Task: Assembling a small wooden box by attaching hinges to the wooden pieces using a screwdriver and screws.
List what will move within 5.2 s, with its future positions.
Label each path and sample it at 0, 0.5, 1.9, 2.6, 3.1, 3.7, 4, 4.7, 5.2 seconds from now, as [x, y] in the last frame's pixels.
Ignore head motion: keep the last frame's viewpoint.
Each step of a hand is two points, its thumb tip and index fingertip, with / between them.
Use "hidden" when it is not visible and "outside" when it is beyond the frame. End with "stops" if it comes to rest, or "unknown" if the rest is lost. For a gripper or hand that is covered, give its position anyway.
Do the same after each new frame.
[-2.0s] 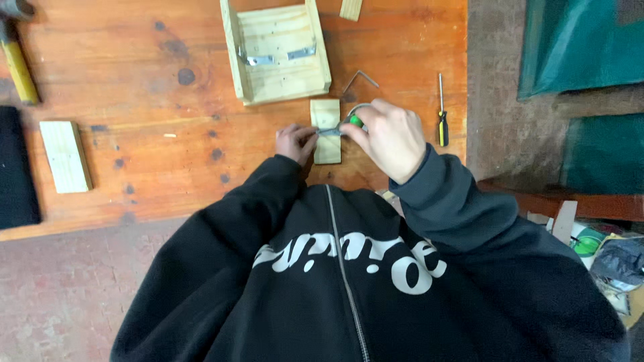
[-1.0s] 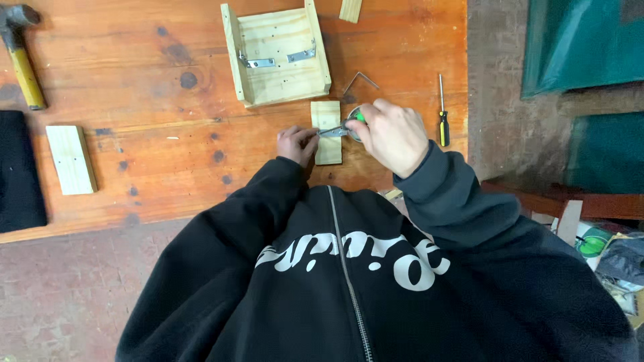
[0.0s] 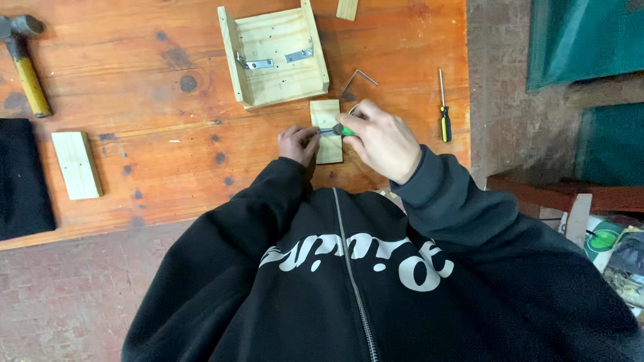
green and black screwdriver: [341, 130] [342, 121] [316, 128] stops
wooden piece with metal bracket: [326, 132] [327, 131] [286, 123] [344, 76] [347, 87] [307, 75] [271, 57] [270, 93] [271, 91]
partly assembled wooden box: [275, 56] [275, 56] [275, 56] [270, 47] [274, 50] [278, 100] [276, 123] [275, 136] [274, 135]
left hand: [319, 136]/[317, 130] [319, 135]/[318, 129] [283, 125]/[278, 113] [294, 89]/[289, 75] [298, 70]/[289, 55] [294, 116]/[292, 104] [290, 135]/[288, 124] [294, 151]/[286, 134] [297, 153]/[282, 129]
right hand: [347, 139]/[340, 121] [340, 128]/[355, 123] [319, 116]/[322, 114] [352, 96]/[357, 80] [356, 103]/[359, 87] [318, 92]/[321, 75] [284, 69]/[286, 54] [282, 100]/[276, 88] [283, 95]/[277, 83]

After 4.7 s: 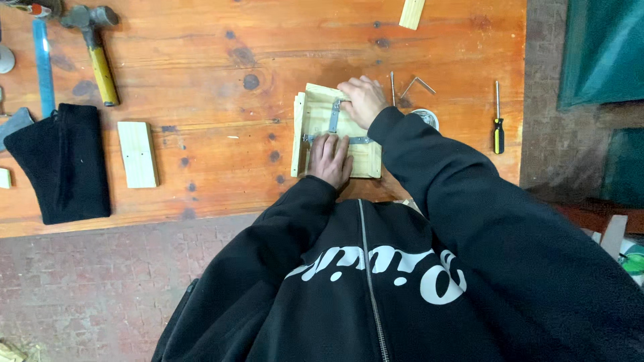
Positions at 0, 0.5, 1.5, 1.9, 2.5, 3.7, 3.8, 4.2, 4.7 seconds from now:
partly assembled wooden box: [337, 139] [337, 138] [338, 138] [338, 137] [338, 138] [347, 121] [351, 120] [358, 116] [358, 116]
left hand: [352, 155]/[347, 138] [355, 157]/[344, 133] [361, 162]/[341, 138] [357, 162]/[338, 138] [363, 178]/[341, 138] [363, 140]/[357, 123] [375, 138]/[373, 121] [427, 132]/[429, 128] [428, 136]/[430, 135]
right hand: [343, 104]/[338, 92] [343, 99]/[339, 88] [342, 108]/[341, 97] [341, 108]/[339, 98] [340, 109]/[340, 99] [437, 112]/[439, 102] [433, 125]/[433, 119] [424, 140]/[419, 136] [422, 137]/[422, 139]

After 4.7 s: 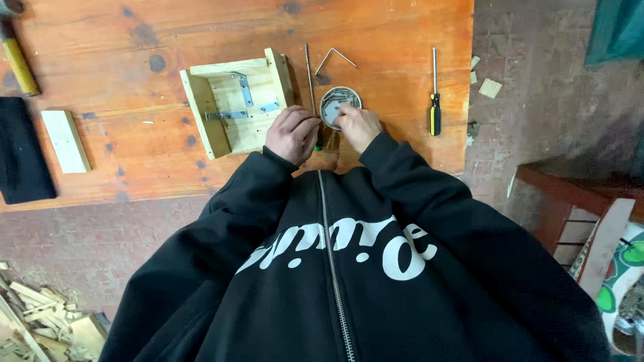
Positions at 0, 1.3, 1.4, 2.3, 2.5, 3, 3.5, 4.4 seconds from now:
green and black screwdriver: [312, 97] [312, 97] [312, 97] [312, 97] [312, 97] [312, 97] [316, 111] [236, 109]
left hand: [317, 124]/[319, 123] [263, 131]/[256, 120] [268, 136]/[252, 116] [271, 138]/[246, 111] [269, 138]/[243, 109] [272, 139]/[246, 111] [276, 134]/[272, 128] [271, 145]/[253, 119]
right hand: [339, 119]/[341, 121] [267, 114]/[262, 113] [256, 106]/[252, 103] [251, 104]/[262, 104] [255, 107]/[256, 108] [242, 109]/[247, 104] [314, 139]/[326, 132] [235, 112]/[224, 106]

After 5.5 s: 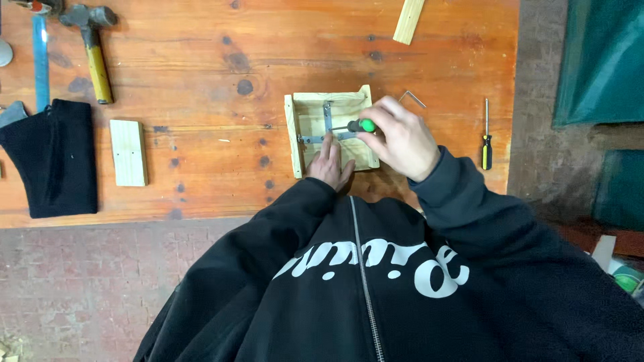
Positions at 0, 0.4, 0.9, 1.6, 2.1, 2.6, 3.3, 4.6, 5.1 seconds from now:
green and black screwdriver: [355, 126] [349, 130] [333, 123] [340, 114] [350, 118] [345, 124] [342, 141] [336, 113] [339, 121]
right hand: [365, 133]/[361, 119] [355, 136]/[347, 125] [339, 126]/[328, 114] [333, 118]/[348, 112] [368, 119]/[352, 105] [354, 130]/[342, 119] [351, 141]/[334, 136] [342, 117]/[332, 101] [334, 125]/[334, 113]

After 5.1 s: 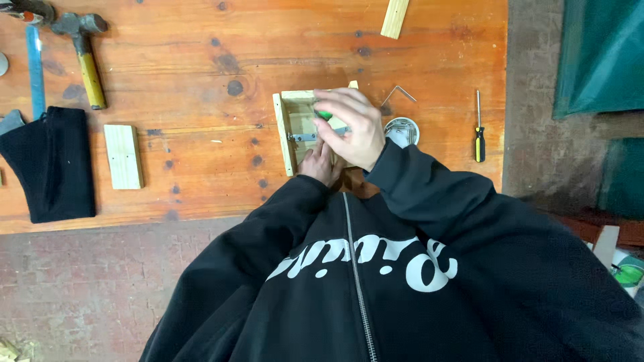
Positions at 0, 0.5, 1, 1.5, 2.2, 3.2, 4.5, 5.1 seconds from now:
green and black screwdriver: [323, 115] [330, 107] [429, 108] [396, 143] [370, 172] stops
left hand: [343, 158]/[328, 141] [342, 158]/[329, 144] [317, 135]/[320, 120] [334, 126]/[333, 123] [396, 143]/[392, 144] [412, 136]/[412, 132] [326, 159]/[318, 133] [324, 159]/[316, 133]
right hand: [315, 118]/[314, 106] [328, 110]/[328, 93] [448, 118]/[464, 111] [403, 159]/[415, 162] [410, 145]/[412, 138] [412, 136]/[410, 129] [327, 127]/[324, 127] [323, 128]/[318, 127]

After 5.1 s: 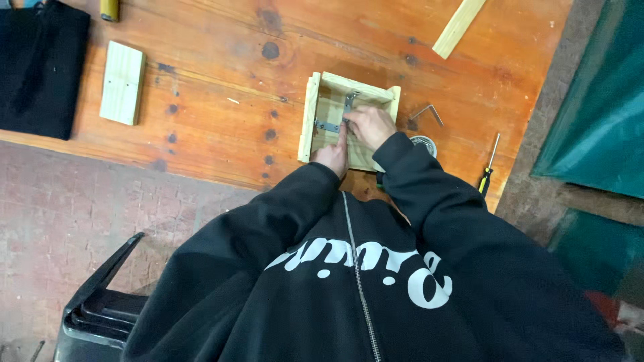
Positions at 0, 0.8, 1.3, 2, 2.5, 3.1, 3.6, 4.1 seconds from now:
green and black screwdriver: [380, 181] [380, 181] [394, 164] [410, 125] [391, 110] [389, 108] [381, 99] [380, 122]
left hand: [343, 154]/[342, 125] [355, 152]/[352, 144] [365, 156]/[360, 150] [360, 152]/[348, 124] stops
right hand: [352, 123]/[347, 121] [410, 152]/[409, 150] [390, 180]/[398, 165] [422, 125]/[439, 101] [399, 109]/[405, 89] [390, 104]/[402, 89] [376, 101]/[386, 84] [386, 122]/[395, 120]

